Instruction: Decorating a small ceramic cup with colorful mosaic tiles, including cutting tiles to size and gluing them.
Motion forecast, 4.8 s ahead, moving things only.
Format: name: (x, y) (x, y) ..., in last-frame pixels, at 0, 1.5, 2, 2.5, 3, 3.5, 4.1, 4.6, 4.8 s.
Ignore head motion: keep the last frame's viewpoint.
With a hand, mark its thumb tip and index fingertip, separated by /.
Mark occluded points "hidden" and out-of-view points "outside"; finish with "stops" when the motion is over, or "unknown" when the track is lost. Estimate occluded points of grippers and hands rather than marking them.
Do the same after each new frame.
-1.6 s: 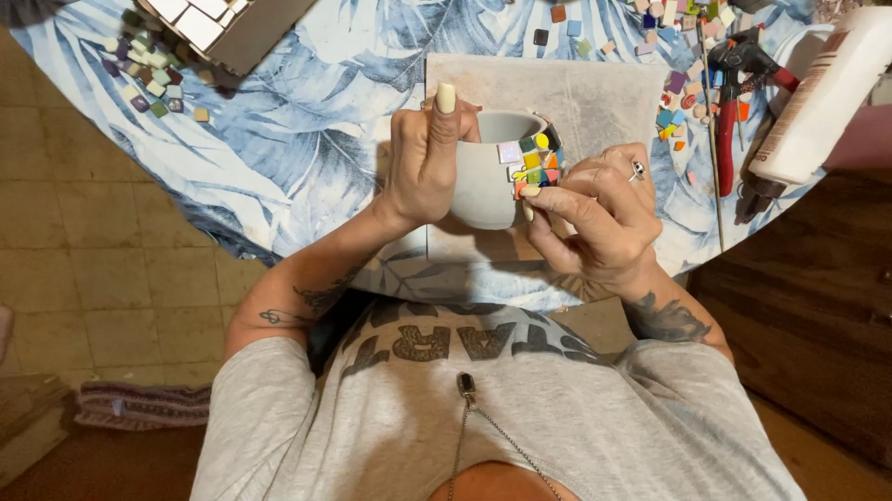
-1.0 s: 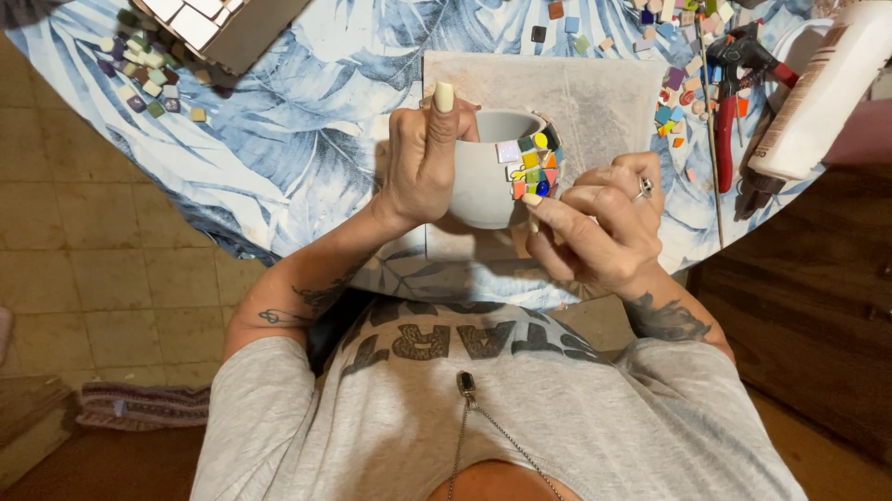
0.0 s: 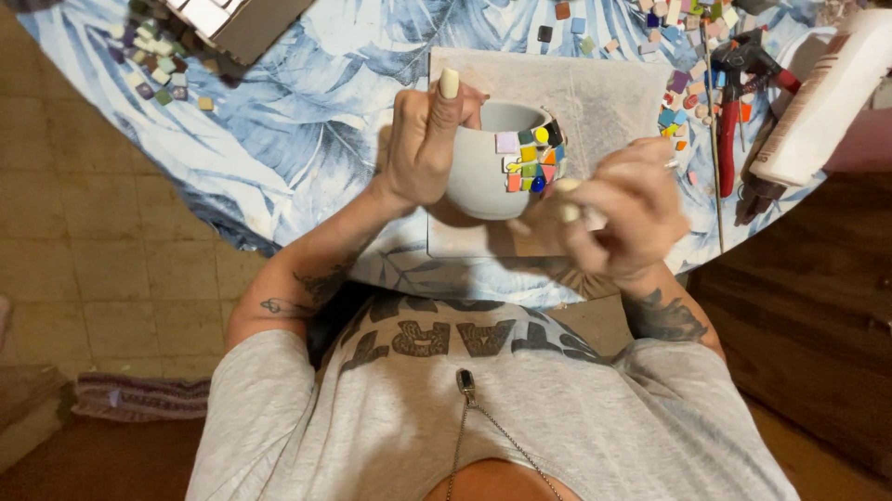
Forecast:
grey ceramic cup with mosaic tiles: (502, 159) (491, 150) (467, 126) (455, 125) (452, 127) (458, 128) (488, 139) stops
long wooden skewer: (715, 139) outside (713, 296) (628, 321) (646, 317) (720, 34) (715, 321) (690, 287) (691, 278)
left hand: (448, 93)/(467, 152) (416, 67)/(456, 135) (394, 53)/(439, 118) (382, 50)/(432, 110) (384, 48)/(430, 113) (382, 52)/(435, 107) (395, 60)/(446, 130) stops
right hand: (572, 212)/(569, 186) (778, 244)/(784, 231) (568, 197)/(547, 187) (506, 204)/(502, 184) (505, 197)/(499, 186) (647, 94)/(635, 84) (612, 256)/(602, 236) (596, 232)/(591, 220) (596, 227)/(591, 216)

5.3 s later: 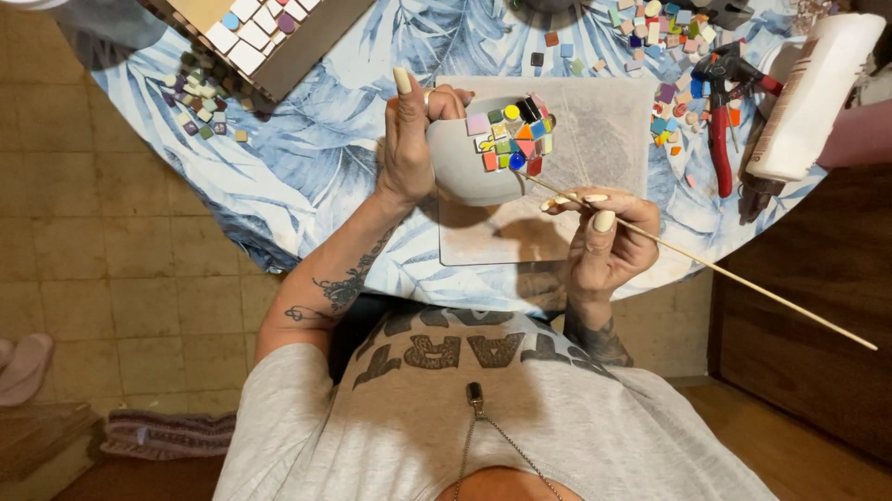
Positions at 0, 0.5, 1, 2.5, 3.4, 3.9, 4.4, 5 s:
grey ceramic cup with mosaic tiles: (488, 149) (482, 162) (480, 164) (303, 187) (318, 171) stops
long wooden skewer: (697, 260) (756, 123) (707, 138) (715, 128) stops
stained square work board: (551, 174) (551, 174) (551, 174) (551, 174) (551, 174) (536, 164) (508, 184) (509, 162)
left hand: (407, 89)/(453, 144) (401, 93)/(451, 163) (394, 95)/(453, 165) (197, 264)/(267, 236) (307, 274)/(304, 210) (521, 266)/(518, 253) (506, 289)/(489, 284) (506, 284)/(499, 264)
right hand: (605, 216)/(601, 206) (716, 169)/(705, 203) (690, 176)/(704, 194) (670, 193)/(676, 210) (670, 200)/(672, 204) (637, 202)/(645, 195) (638, 204)/(639, 197) (720, 186)/(733, 182)

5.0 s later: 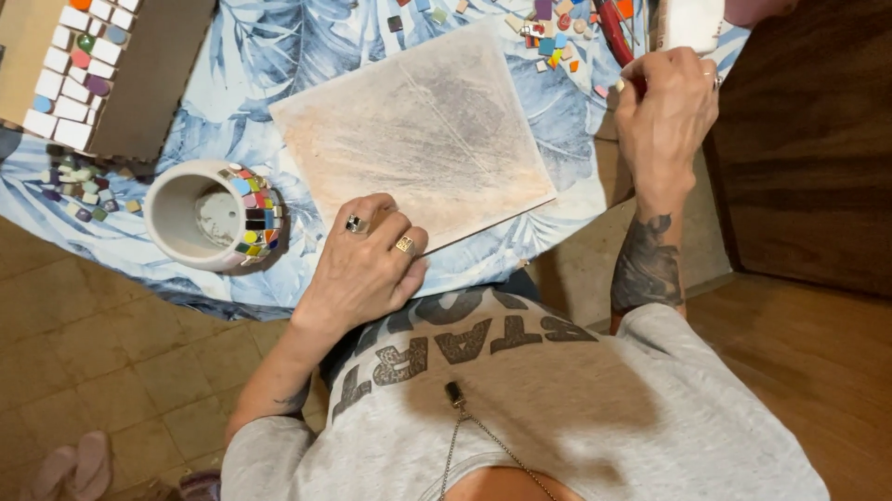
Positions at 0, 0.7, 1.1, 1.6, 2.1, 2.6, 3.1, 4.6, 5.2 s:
left hand: (426, 260)/(412, 242) (428, 250)/(415, 239) (425, 241)/(413, 224) (428, 242)/(409, 230) (430, 237)/(415, 222) (452, 167)/(446, 134) (424, 142)/(427, 130) (436, 166)/(441, 150) (348, 306)/(345, 257)
right hand: (627, 83)/(638, 74) (642, 86)/(642, 68) (627, 83)/(626, 77) (584, 68)/(582, 54) (566, 20)/(568, 15) outside outside outside outside

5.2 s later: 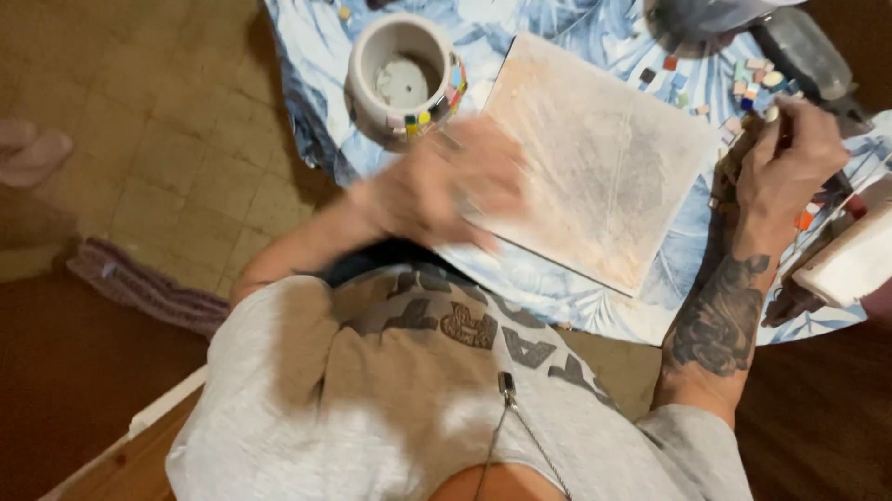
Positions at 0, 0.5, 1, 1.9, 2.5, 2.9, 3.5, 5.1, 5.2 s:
red-handled tile nippers: (833, 195) (833, 195) (833, 195) (833, 195) (833, 195) (833, 195) (833, 195) hidden (832, 252)
small mint green tile: hidden hidden hidden hidden hidden hidden (619, 248) (586, 259) (591, 262)
left hand: (498, 242)/(514, 205) (332, 111)/(380, 78) (517, 220)/(511, 202) (579, 186)/(580, 172) (572, 187)/(575, 176) (578, 229)/(587, 214) (607, 261)/(642, 244) (576, 267)/(600, 249) (580, 273)/(604, 252)
right hand: (781, 115)/(777, 100) (768, 111)/(765, 98) (739, 109)/(740, 105) (832, 141)/(851, 139) (802, 118)/(822, 108) (771, 73)/(777, 73) (629, 255)/(638, 246) unknown

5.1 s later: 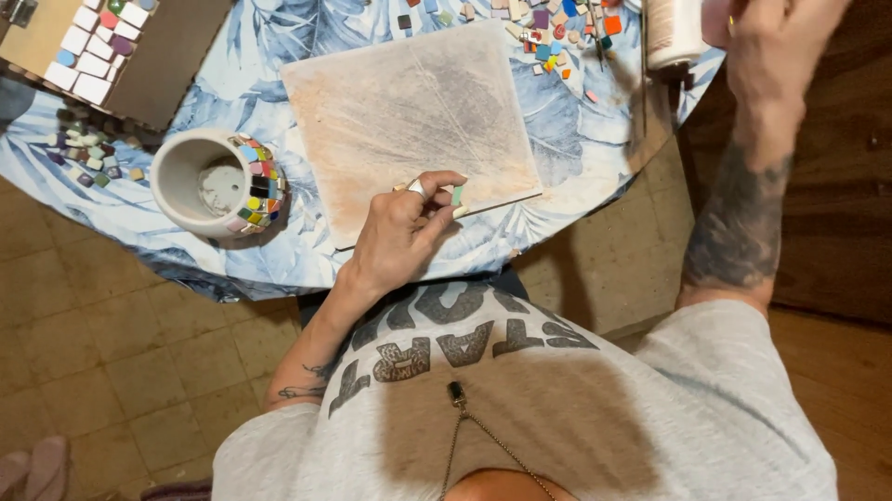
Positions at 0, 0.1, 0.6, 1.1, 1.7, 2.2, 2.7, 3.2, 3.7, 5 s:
red-handled tile nippers: hidden (631, 32) (620, 56) (594, 80) (548, 158) (559, 165) (553, 162) (563, 153) (553, 155) (540, 167)
small mint green tile: (457, 195) (462, 194) (469, 180) (463, 163) (472, 159) (482, 172) (476, 181) (462, 197) (463, 191) (467, 192)
left hand: (455, 207)/(460, 179) (462, 209)/(464, 179) (462, 191)/(472, 165) (458, 178)/(463, 148) (471, 171)/(477, 144) (476, 180)/(482, 166) (465, 178)/(464, 166) (436, 185)/(451, 178) (441, 184)/(450, 173) (445, 191)/(454, 177)

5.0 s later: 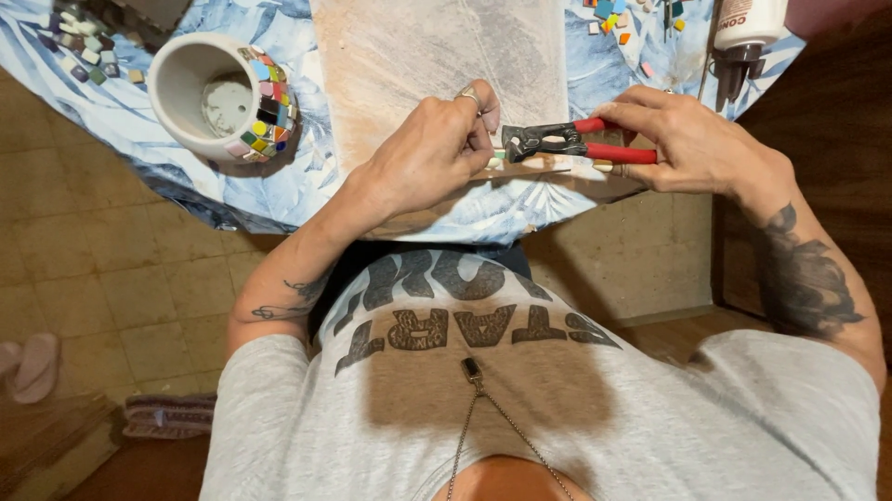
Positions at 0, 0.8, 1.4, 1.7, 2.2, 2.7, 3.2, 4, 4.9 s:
red-handled tile nippers: (574, 141) (589, 114) (600, 105) (596, 106) (594, 105) (600, 108) outside (724, 2) (622, 47)
small mint green tile: (499, 153) (520, 114) (532, 104) (530, 104) (529, 104) (534, 104) hidden hidden (552, 78)
left hand: (474, 148)/(487, 133) (516, 104)/(505, 129) (528, 95)/(518, 125) (527, 94)/(512, 124) (525, 94)/(515, 123) (532, 93)/(519, 123) outside/(621, 2) outside/(620, 23) (505, 87)/(564, 86)
right hand: (615, 165)/(592, 115) (621, 146)/(614, 109) (624, 143)/(620, 94) (621, 143)/(616, 96) (622, 144)/(616, 104) (629, 142)/(619, 101) (733, 54)/(742, 2) (701, 44)/(719, 7) (541, 84)/(597, 46)

